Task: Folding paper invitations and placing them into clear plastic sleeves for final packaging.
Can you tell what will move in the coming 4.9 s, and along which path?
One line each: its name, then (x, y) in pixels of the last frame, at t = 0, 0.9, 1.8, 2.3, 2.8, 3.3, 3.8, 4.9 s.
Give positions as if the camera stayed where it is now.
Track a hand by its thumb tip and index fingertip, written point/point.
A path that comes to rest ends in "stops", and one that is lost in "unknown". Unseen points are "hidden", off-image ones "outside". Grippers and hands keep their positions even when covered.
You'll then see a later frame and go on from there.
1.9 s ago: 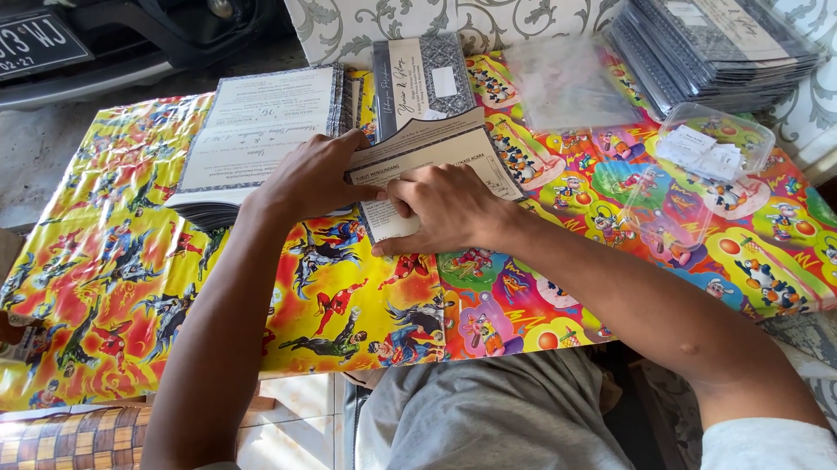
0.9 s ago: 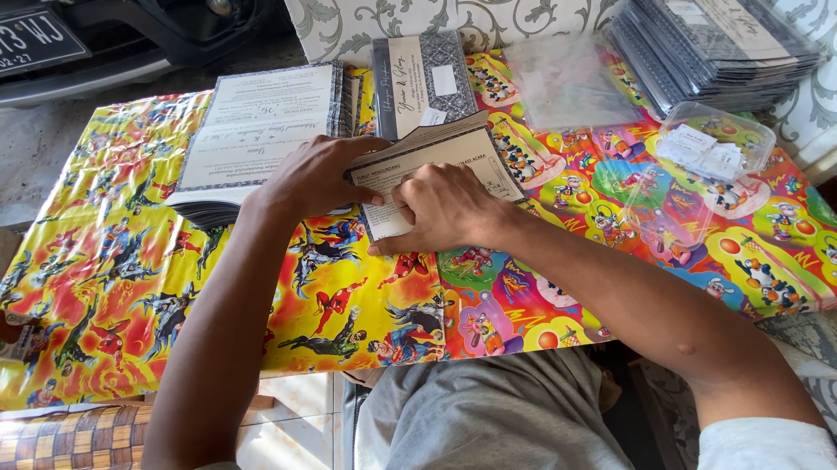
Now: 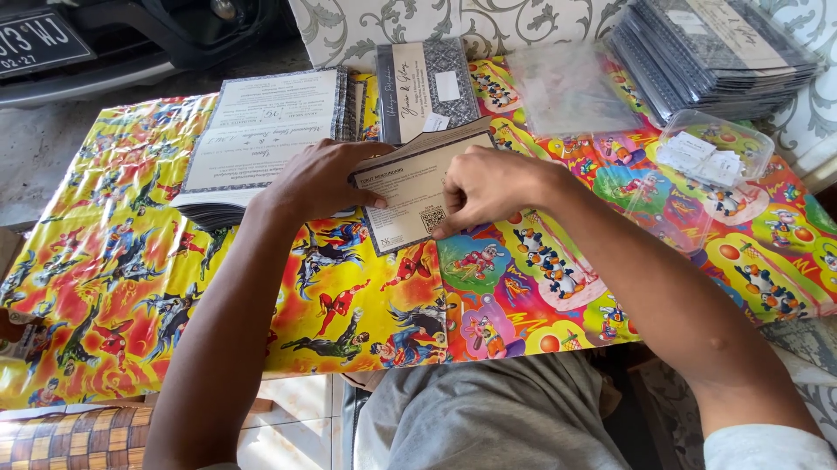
right hand: (438, 236)/(467, 232) (527, 207)/(544, 199) (381, 243)/(432, 238) (381, 245)/(435, 241) (380, 244)/(434, 240) (382, 245)/(437, 240) (375, 245)/(433, 238) (519, 219)/(543, 190)

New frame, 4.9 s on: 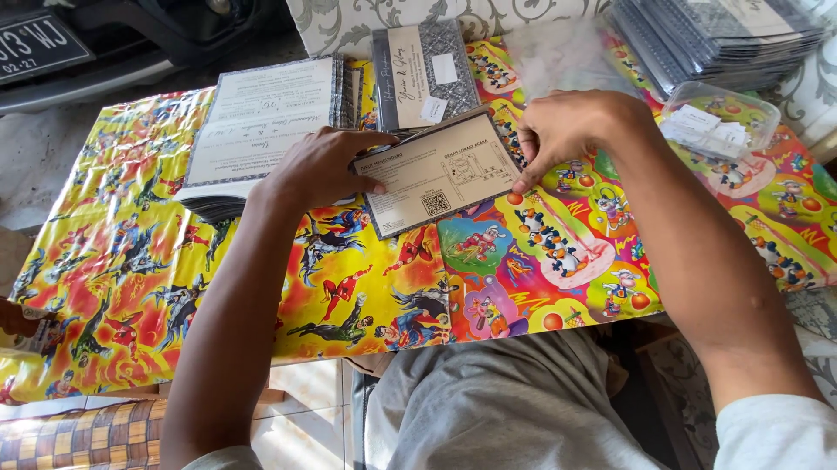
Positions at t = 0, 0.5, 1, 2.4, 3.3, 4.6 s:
navy and cream invitation card: (438, 172) (437, 173) (440, 171) (452, 155) (465, 175) (457, 178)
left hand: (381, 191)/(395, 138) (385, 188)/(394, 139) (386, 188)/(393, 131) (392, 171)/(394, 114) (394, 158)/(391, 144) (385, 168)/(381, 164)
right hand: (519, 199)/(542, 169) (423, 196)/(463, 180) (438, 209)/(472, 188) (469, 122)/(496, 107) (443, 148)/(449, 124) (451, 147)/(397, 162)

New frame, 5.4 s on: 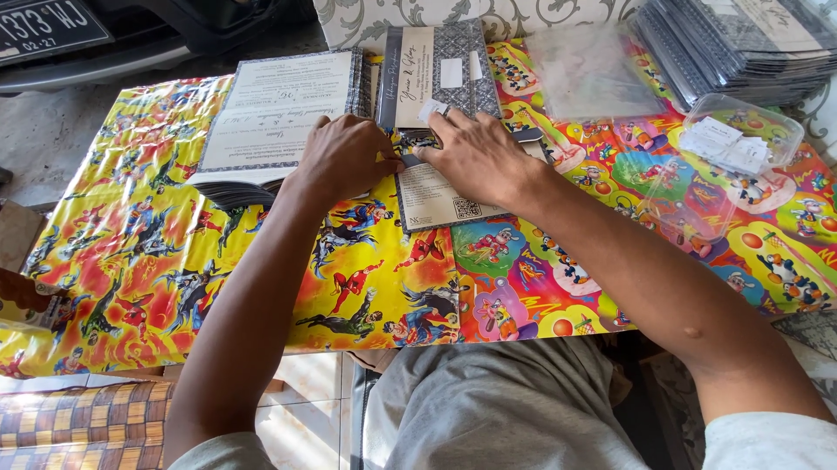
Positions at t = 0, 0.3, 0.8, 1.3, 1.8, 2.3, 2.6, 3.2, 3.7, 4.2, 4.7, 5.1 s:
left hand: (398, 162)/(392, 159) (398, 163)/(392, 159) (404, 165)/(395, 155) (408, 164)/(393, 150) (402, 163)/(394, 157) (402, 163)/(399, 159) (403, 164)/(405, 136) (403, 165)/(410, 117) (401, 167)/(412, 122) (398, 166)/(411, 117) (401, 168)/(406, 117) (398, 168)/(406, 124)
right hand: (449, 143)/(426, 159) (454, 151)/(452, 158) (568, 120)/(526, 134) (559, 128)/(539, 137) (442, 162)/(434, 152) (442, 164)/(431, 155) (443, 163)/(433, 157) (437, 165)/(420, 143) (434, 168)/(417, 145) (429, 170)/(398, 147) (429, 172)/(395, 148) (434, 161)/(404, 148)

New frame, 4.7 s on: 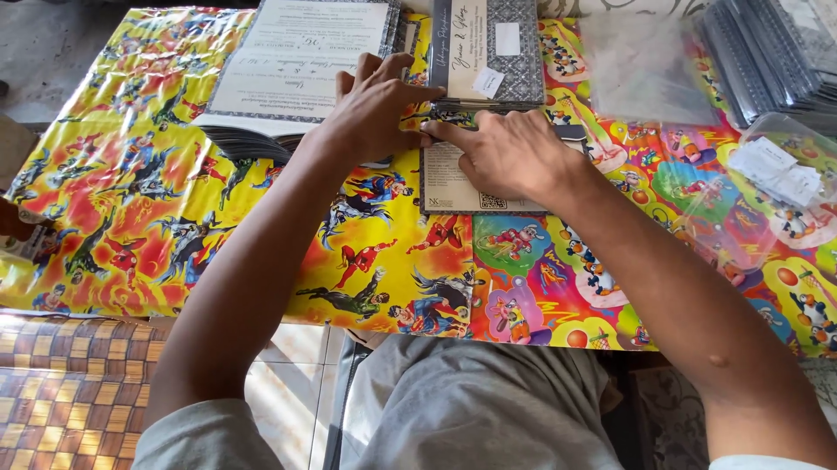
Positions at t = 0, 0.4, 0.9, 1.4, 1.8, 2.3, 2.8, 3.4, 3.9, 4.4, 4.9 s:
navy and cream invitation card: (505, 168) (504, 169) (507, 171) (508, 171) (508, 174) (506, 164) (502, 122) (500, 140) (500, 151) stops
left hand: (428, 142)/(442, 87) (425, 143)/(441, 94) (426, 144)/(440, 97) (427, 147)/(452, 104) (448, 146)/(446, 129) (448, 133)/(441, 113) (438, 105)/(434, 96) (433, 171)/(439, 164) (463, 144)/(452, 116) (460, 128)/(454, 93) (458, 128)/(453, 92)
right hand: (460, 152)/(426, 119) (469, 142)/(436, 121) (615, 125)/(564, 131) (541, 139)/(547, 127) (544, 142)/(558, 133) (541, 134)/(556, 114) (547, 104)/(578, 91) (558, 171)/(557, 161) (537, 191)/(545, 172) (537, 190)/(542, 168) (540, 195)/(549, 67)

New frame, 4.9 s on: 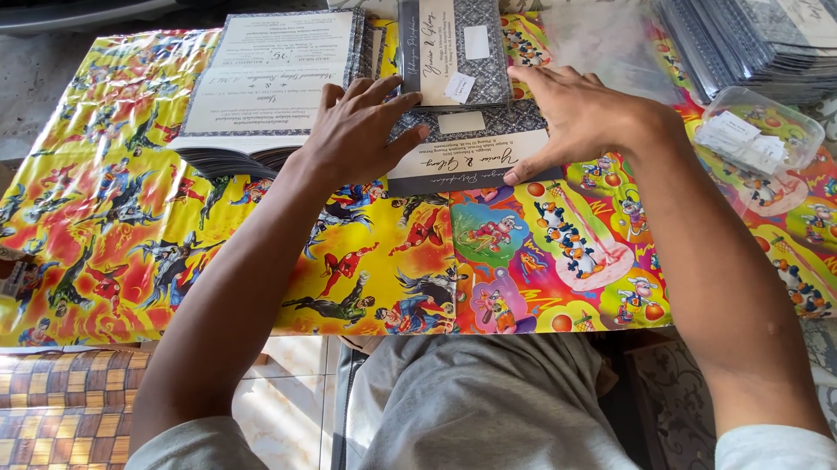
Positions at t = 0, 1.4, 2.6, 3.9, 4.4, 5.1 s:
navy and cream invitation card: (472, 148) (469, 148) (472, 148) (474, 172) stops
left hand: (427, 129)/(420, 94) (396, 179)/(399, 142) (397, 182)/(399, 139) (393, 192)/(409, 152) (390, 192)/(410, 151) (429, 148)/(411, 107)
right hand: (513, 187)/(509, 62) (393, 193)/(436, 181) (572, 183)/(593, 150) (463, 127)/(412, 124) (573, 109)/(513, 133) (542, 155)/(550, 111)

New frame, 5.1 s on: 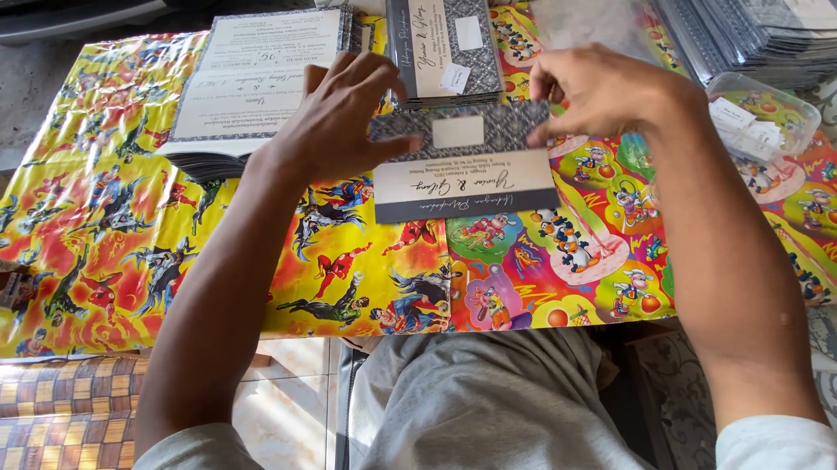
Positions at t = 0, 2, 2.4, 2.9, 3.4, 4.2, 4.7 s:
navy and cream invitation card: (463, 163) (326, 149) stops
clear plastic sleeve: hidden (486, 35) (462, 49) (463, 55) (451, 46) (426, 68) (434, 68)
left hand: (418, 145)/(398, 104) (394, 70)/outside (387, 58)/(372, 45) (383, 47)/(378, 41) (377, 36)/(373, 35) (423, 62)/(378, 75) (423, 67)/(398, 61)
right hand: (534, 148)/(541, 103) outside outside outside outside (411, 114)/(437, 52) (450, 69)/(470, 31)

